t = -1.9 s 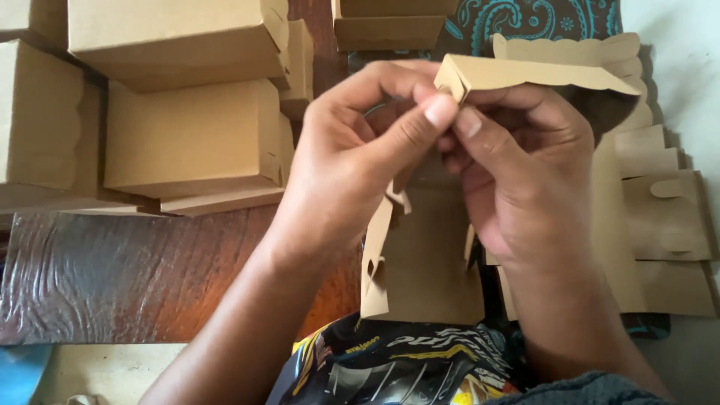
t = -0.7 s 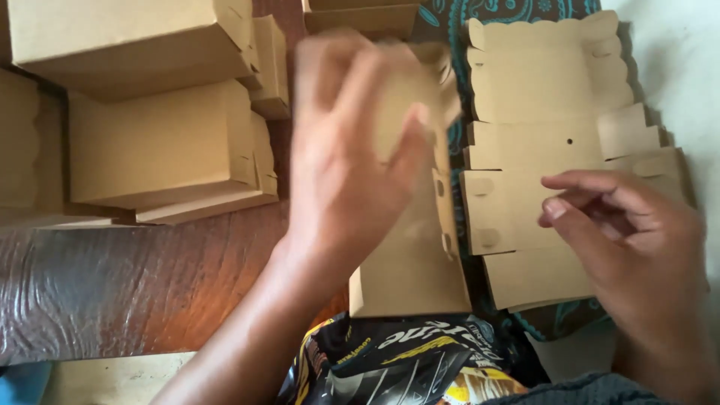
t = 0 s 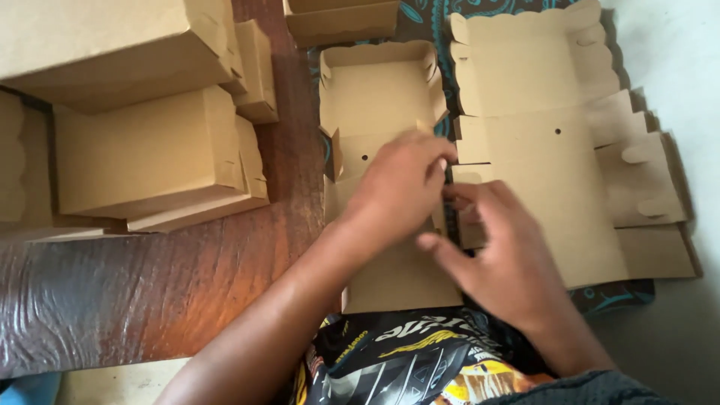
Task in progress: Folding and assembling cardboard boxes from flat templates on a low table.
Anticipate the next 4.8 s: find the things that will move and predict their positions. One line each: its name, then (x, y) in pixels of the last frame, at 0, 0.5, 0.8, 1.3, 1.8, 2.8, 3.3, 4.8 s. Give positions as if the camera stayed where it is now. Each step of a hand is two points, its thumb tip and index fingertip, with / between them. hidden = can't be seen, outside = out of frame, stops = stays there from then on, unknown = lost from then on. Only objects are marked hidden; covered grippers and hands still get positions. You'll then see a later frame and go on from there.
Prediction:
brown cardboard box with scalloped lid: (385, 178) (391, 182) (394, 181) (391, 187) (390, 189) (383, 172) (387, 173) (397, 167)
left hand: (435, 167)/(449, 159) (428, 153)/(429, 158) (434, 157)/(436, 151) (413, 151)/(426, 124) (439, 179)/(439, 161) (436, 189)/(446, 175) (437, 190)/(452, 180) (330, 204)/(285, 141)
right hand: (422, 245)/(446, 196) (457, 237)/(439, 180) (451, 208)/(448, 168) (462, 181)/(460, 165) (459, 183)/(455, 165) (460, 177)/(459, 164) (459, 181)/(453, 164) (462, 169)/(491, 109)

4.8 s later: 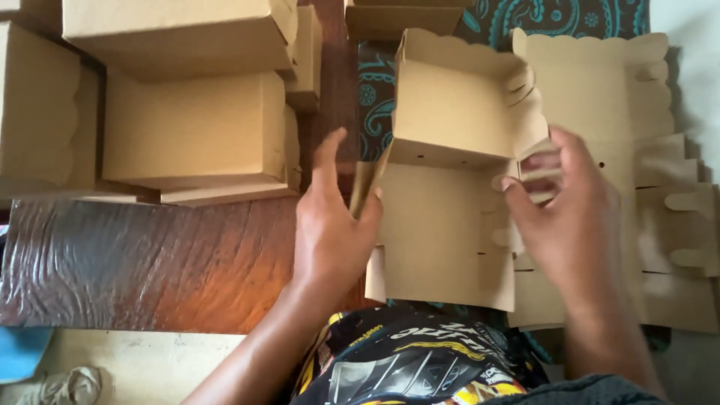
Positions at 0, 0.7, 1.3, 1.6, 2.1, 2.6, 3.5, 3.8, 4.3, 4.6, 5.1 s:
brown cardboard box with scalloped lid: (447, 174) (441, 183) (447, 175) (449, 174) (455, 176) (448, 179) (419, 184) (427, 182) (425, 178) stops
left hand: (372, 201)/(338, 133) (351, 193)/(336, 159) (366, 205)/(368, 197) (370, 205)/(373, 192) (371, 195)/(377, 206) (392, 200)/(380, 206) (496, 348)/(501, 315) (502, 334)/(520, 295) (485, 270)/(487, 249) (480, 251)/(479, 241) (476, 269)/(480, 241)
right hand: (507, 185)/(547, 130) (404, 181)/(398, 161) (381, 214)/(395, 204) (381, 212)/(394, 188) (403, 205)/(400, 192) (396, 203)/(399, 184) (491, 252)/(477, 224) (502, 237)/(487, 224) (508, 237)/(491, 224) (492, 249)/(487, 223) (496, 243)/(503, 213)

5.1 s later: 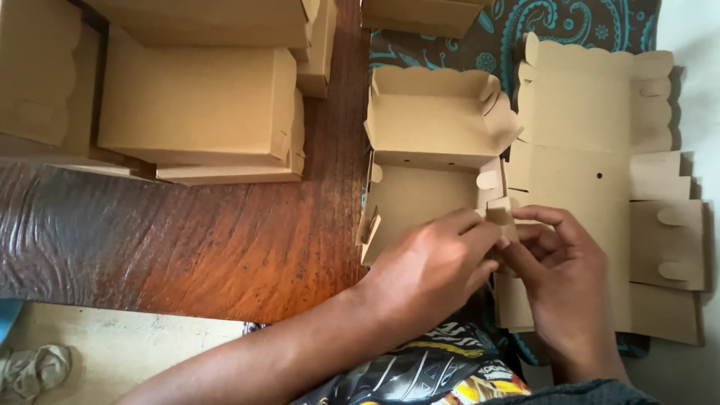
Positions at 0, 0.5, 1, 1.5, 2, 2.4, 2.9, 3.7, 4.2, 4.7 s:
brown cardboard box with scalloped lid: (434, 174) (435, 173) (431, 172) (449, 170) (446, 173) (444, 175) (447, 168) (450, 167) (444, 167) (451, 159)
left hand: (485, 270)/(492, 242) (483, 261)/(493, 244) (483, 259)/(503, 235) (447, 226)/(451, 223) (370, 230)/(366, 226) (367, 229)/(361, 228) (366, 231)/(363, 220) (377, 239)/(375, 246) (377, 235)/(372, 203) (372, 236)/(370, 198)
right hand: (501, 245)/(510, 217) (503, 243)/(513, 215) (513, 244)/(511, 224) (511, 243)/(525, 210) (367, 275)/(379, 239) (375, 259)/(370, 223) (391, 260)/(378, 226) (384, 249)/(395, 219) (537, 159)/(558, 131) (539, 137)/(583, 70)

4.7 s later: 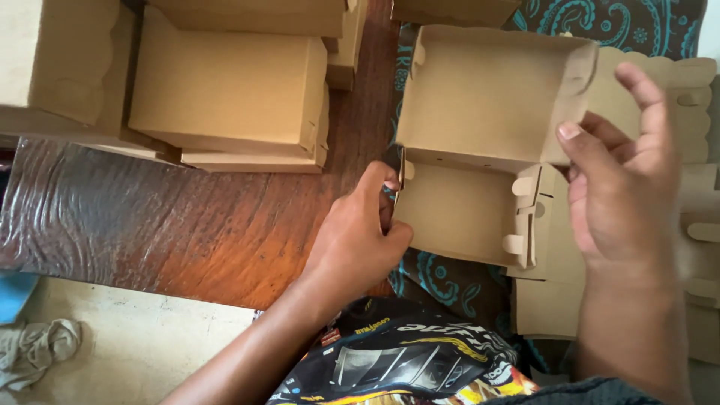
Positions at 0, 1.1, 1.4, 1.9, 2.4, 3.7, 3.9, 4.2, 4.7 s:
brown cardboard box with scalloped lid: (478, 155) (473, 212) (469, 215) (466, 214) (469, 214) (473, 218) stops
left hand: (393, 228)/(393, 190) (381, 221)/(418, 177) (386, 255)/(416, 190) (383, 252)/(415, 199) (440, 257)/(421, 198) (454, 258)/(436, 168) (461, 274)/(436, 165) stops
right hand: (572, 137)/(623, 70) (508, 282)/(528, 239) (505, 288)/(521, 249) (505, 287)/(513, 255) (503, 276)/(524, 252) (511, 256)/(508, 214) (504, 262)/(519, 205) (513, 278)/(512, 248) (523, 278)/(536, 256)

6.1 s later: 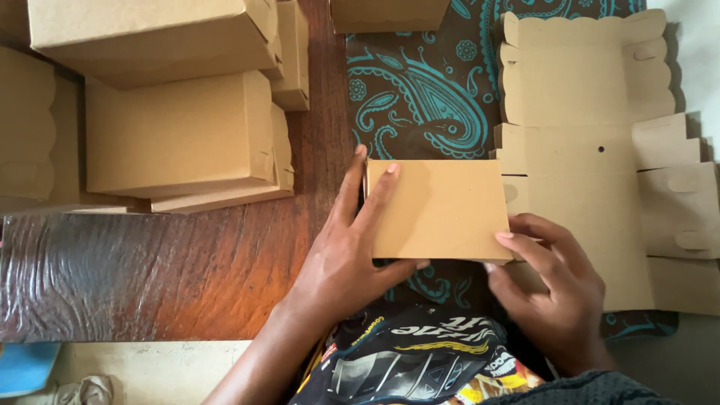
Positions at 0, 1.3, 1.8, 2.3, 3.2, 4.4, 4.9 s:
brown cardboard box with scalloped lid: (436, 210) (458, 224) (220, 116) (130, 121) (130, 111) stops
left hand: (420, 266)/(395, 169) (421, 300)/(409, 192) (384, 273)/(388, 249) (378, 274)/(381, 247) (436, 227)/(446, 212) (429, 217)/(437, 205) (433, 218)/(441, 206)
right hand: (493, 270)/(505, 235) (513, 318)/(517, 208) (327, 240)/(335, 78) (185, 188)/(158, 117) (476, 202)/(497, 152) (565, 198)/(560, 158) (573, 199)/(562, 165)

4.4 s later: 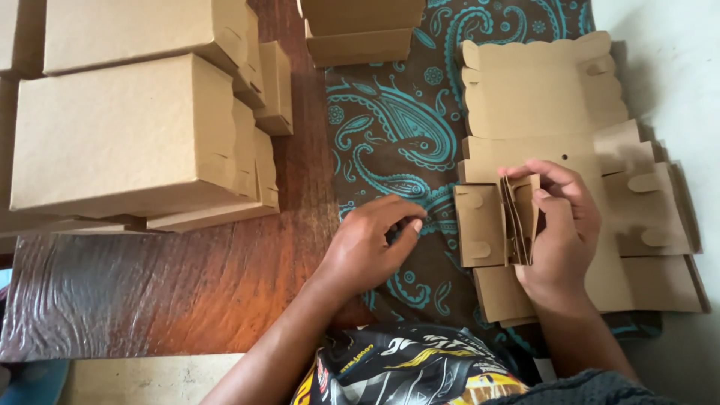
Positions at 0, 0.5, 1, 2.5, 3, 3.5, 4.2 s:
flat brown cardboard box template: (551, 172) (552, 173) (556, 170) hidden hidden hidden (446, 187)
left hand: (413, 228)/(420, 216) (417, 228)/(424, 217) (442, 234)/(452, 200) (479, 279)/(490, 249) (479, 281)/(494, 247) (451, 220)/(468, 196) (355, 218)/(375, 147)

